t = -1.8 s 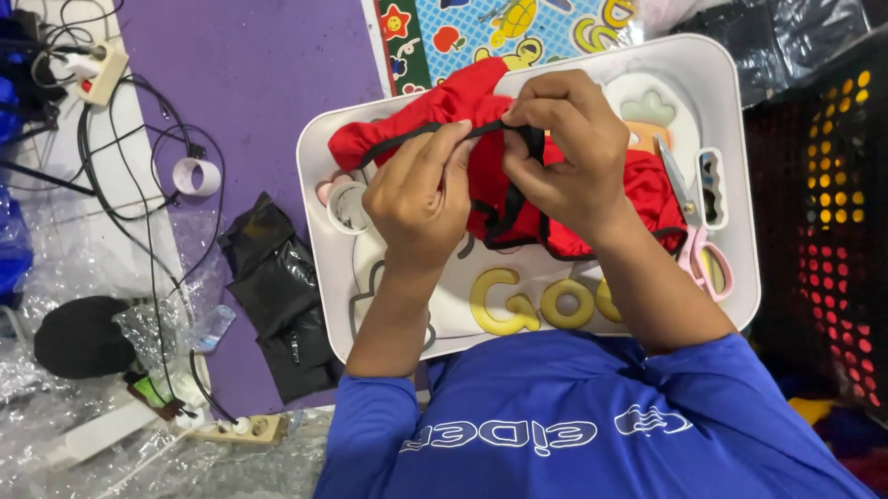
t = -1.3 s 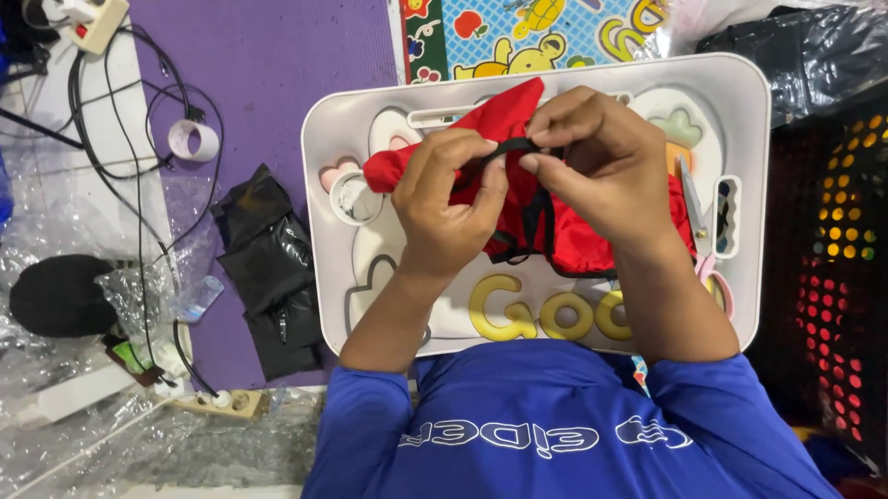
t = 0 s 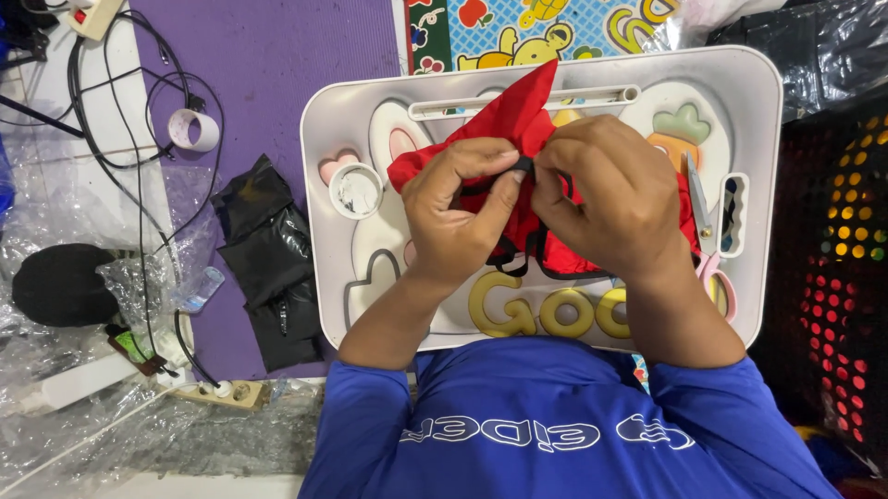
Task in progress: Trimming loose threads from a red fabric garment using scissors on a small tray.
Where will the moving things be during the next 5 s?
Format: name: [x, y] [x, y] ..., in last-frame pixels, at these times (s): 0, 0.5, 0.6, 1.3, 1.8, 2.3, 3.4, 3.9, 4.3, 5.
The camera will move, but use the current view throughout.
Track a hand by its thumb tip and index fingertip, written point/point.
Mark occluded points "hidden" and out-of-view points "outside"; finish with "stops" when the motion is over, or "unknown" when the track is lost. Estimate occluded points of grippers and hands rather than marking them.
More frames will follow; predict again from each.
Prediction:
red fabric garment with black trim: [527, 208] [529, 208] [527, 208] [531, 205] [539, 210] [546, 203] [540, 204] [530, 208] [537, 206] [544, 211]
pink-handled scissors: [706, 240] [706, 240] [706, 240] [706, 240] [706, 240] [706, 240] [706, 240] [705, 231] [753, 237] [630, 224]
left hand: [518, 182]/[510, 166] [511, 181]/[503, 165] [511, 180]/[503, 165] [509, 177]/[499, 154] [534, 185]/[526, 132] [520, 161]/[517, 134] [504, 156]/[497, 138] [496, 154]/[485, 139] [498, 156]/[488, 137] [508, 162]/[511, 147]
right hand: [541, 165]/[545, 158] [541, 167]/[542, 160] [540, 161]/[541, 162] [562, 168]/[572, 152] [548, 154]/[554, 149] [576, 135]/[584, 125] [714, 229]/[735, 224] [692, 297]/[722, 285] [723, 314]/[725, 282] [629, 287]/[647, 249]

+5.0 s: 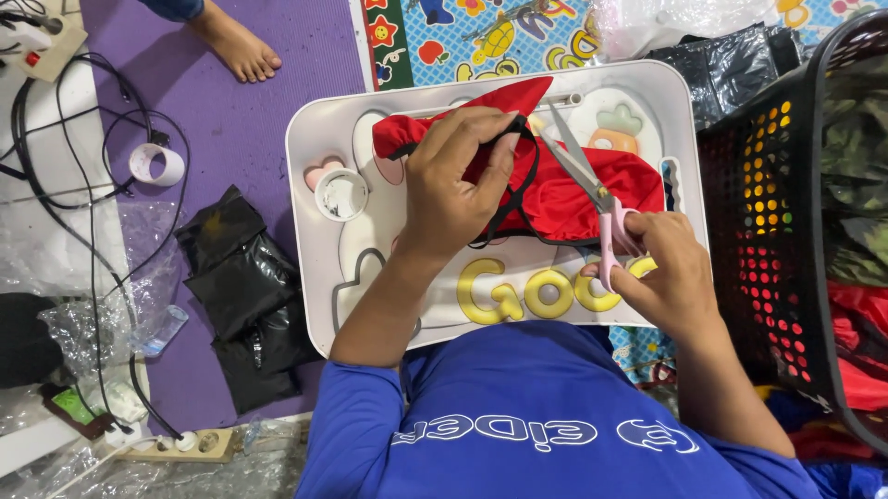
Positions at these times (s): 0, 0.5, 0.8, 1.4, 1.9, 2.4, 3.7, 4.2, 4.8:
red fabric garment with black trim: [548, 173] [545, 179] [545, 181] [542, 179] [539, 174] [534, 168] [529, 175] [529, 171] [541, 170]
pink-handled scissors: [605, 198] [598, 196] [596, 197] [594, 201] [619, 203] [594, 200] [609, 205] [656, 198] [613, 201]
left hand: [515, 134]/[518, 120] [516, 138]/[520, 123] [516, 137]/[520, 122] [519, 140]/[520, 124] [513, 134]/[518, 117] [494, 138]/[506, 113] [498, 145]/[518, 132] [482, 130]/[488, 112] [488, 136]/[490, 110]
right hand: [607, 260]/[619, 221] [593, 258]/[617, 225] [592, 256]/[615, 225] [608, 259]/[611, 229] [588, 258]/[602, 238] [591, 265]/[612, 236] [638, 268]/[637, 241] [627, 266]/[649, 245] [599, 257]/[628, 243]

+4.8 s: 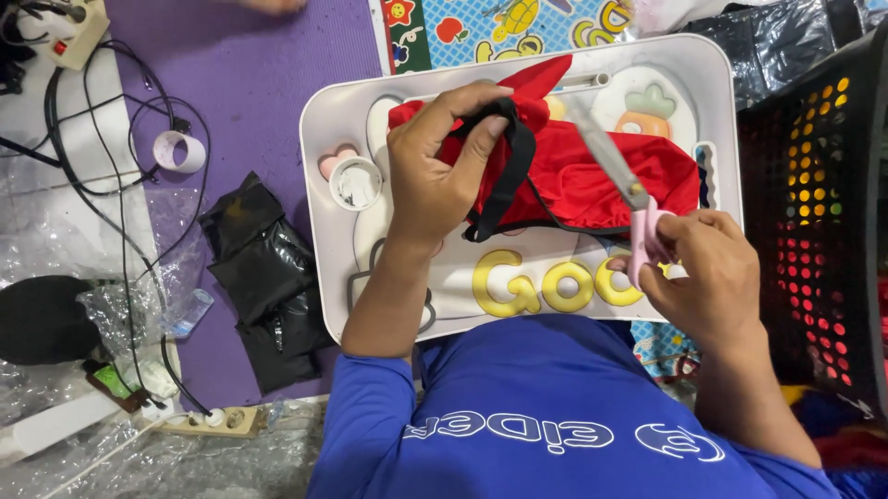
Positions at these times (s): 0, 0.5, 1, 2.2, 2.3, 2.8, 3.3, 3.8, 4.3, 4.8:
pink-handled scissors: [637, 194] [614, 198] [613, 196] [653, 207] [653, 208] [750, 194] [712, 224] stops
left hand: [502, 125]/[504, 97] [510, 128]/[509, 105] [509, 131]/[511, 111] [519, 138]/[535, 132] [520, 139]/[536, 133] [497, 122]/[496, 85] [496, 124]/[489, 97] [502, 127]/[494, 105] [522, 143]/[501, 135] [538, 152]/[534, 161]
right hand: [622, 251]/[653, 237] [630, 248]/[647, 230] [640, 250]/[645, 227] [701, 273]/[701, 237] [700, 272]/[703, 236] [751, 260]/[776, 257] [710, 287]/[735, 288] [702, 288]/[728, 290] [626, 202]/[654, 184] [561, 160]/[575, 150]

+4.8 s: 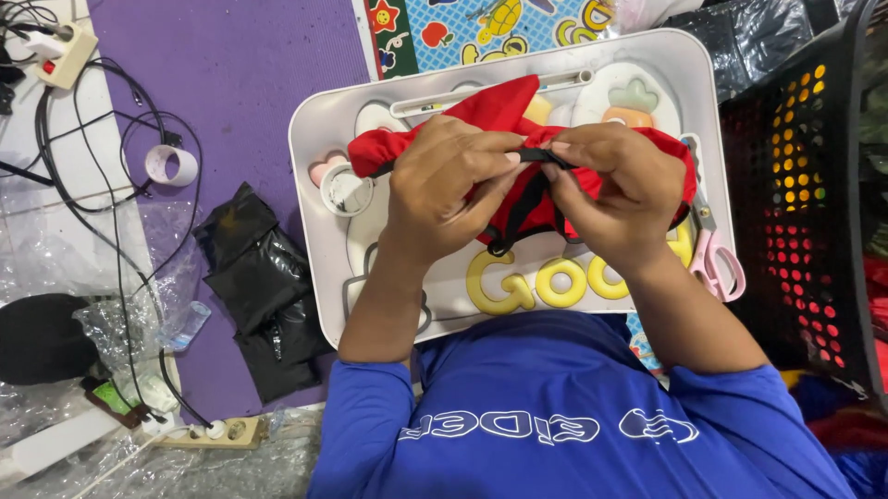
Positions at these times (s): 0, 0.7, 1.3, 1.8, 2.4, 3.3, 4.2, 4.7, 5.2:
left hand: [523, 155]/[519, 164] [531, 175]/[520, 150] [501, 168]/[506, 160] [510, 153]/[507, 140] [528, 148]/[521, 119] [530, 157]/[522, 107] [531, 171]/[525, 108] [517, 159]/[518, 99] [514, 145]/[522, 105]
right hand: [547, 162]/[560, 151] [537, 177]/[562, 172] [537, 174]/[560, 152] [540, 169]/[565, 147] [532, 151]/[565, 146] [530, 163]/[536, 155] [545, 146]/[557, 136] [543, 137]/[539, 132] [609, 166]/[612, 146]

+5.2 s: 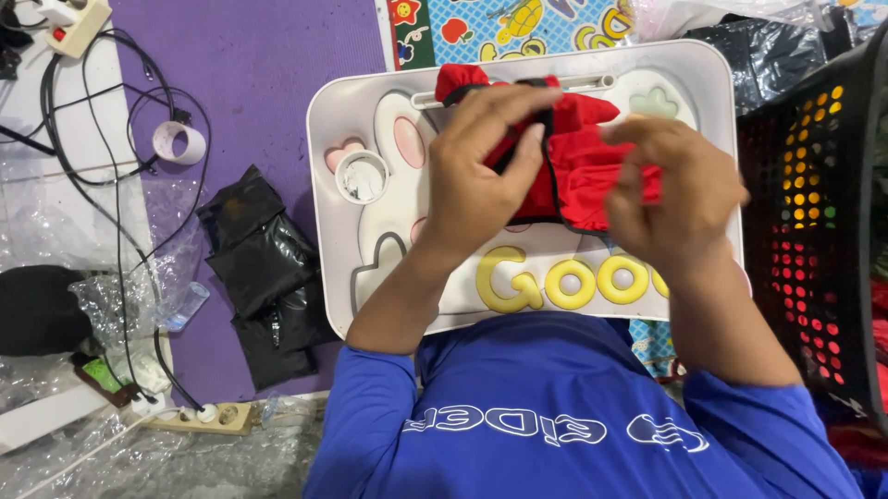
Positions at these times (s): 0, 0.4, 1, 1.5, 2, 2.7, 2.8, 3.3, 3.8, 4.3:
red fabric garment with black trim: [569, 152] [540, 144] [551, 151] [552, 151] [550, 149] [554, 148] stops
pink-handled scissors: [714, 231] [714, 231] [710, 231] [709, 231] [712, 228] [753, 208] [761, 203] [724, 189] [661, 168] [653, 183]
left hand: [541, 137]/[556, 95] [473, 86]/[455, 44] [487, 96]/[471, 52] [502, 104]/[492, 64] [504, 105]/[495, 62] [510, 111]/[502, 62] [510, 113]/[503, 62] [513, 114]/[504, 61] [521, 126]/[517, 65] [526, 127]/[527, 75]
right hand: [632, 165]/[640, 144] [726, 262]/[764, 267] [701, 290]/[733, 288] [697, 289]/[727, 293] [706, 286]/[737, 284] [731, 282]/[732, 259] [732, 279]/[736, 257] [681, 247]/[710, 221] [698, 215]/[703, 189] [707, 211]/[708, 195]

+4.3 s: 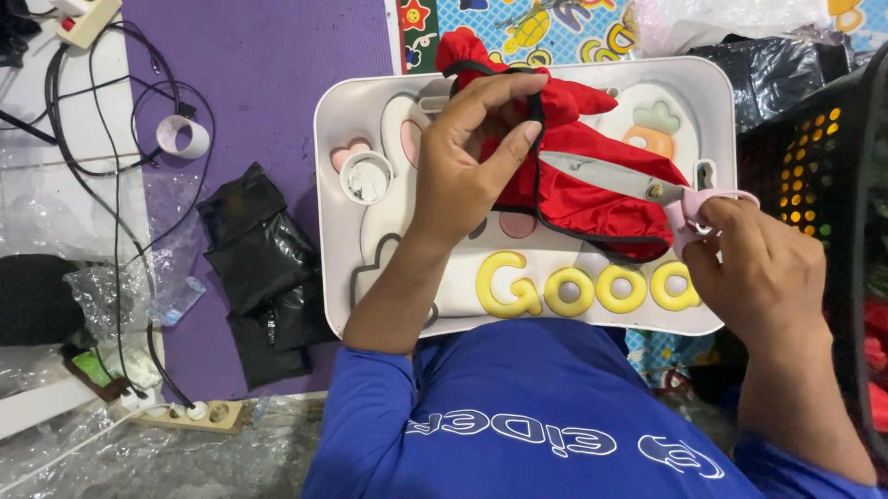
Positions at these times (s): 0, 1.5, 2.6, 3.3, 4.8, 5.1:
pink-handled scissors: [660, 193] [678, 163] [675, 169] [712, 176] [700, 163] [648, 81]
left hand: [537, 134]/[539, 84] [538, 142]/[544, 78] [540, 146]/[546, 83] [543, 141]/[545, 80] [550, 136]/[553, 112] [565, 150]/[568, 119]
right hand: [709, 224]/[710, 208] [734, 199]/[744, 187] [731, 206]/[736, 193] [721, 221]/[751, 207] [612, 239]/[679, 200] [567, 163]/[615, 135]

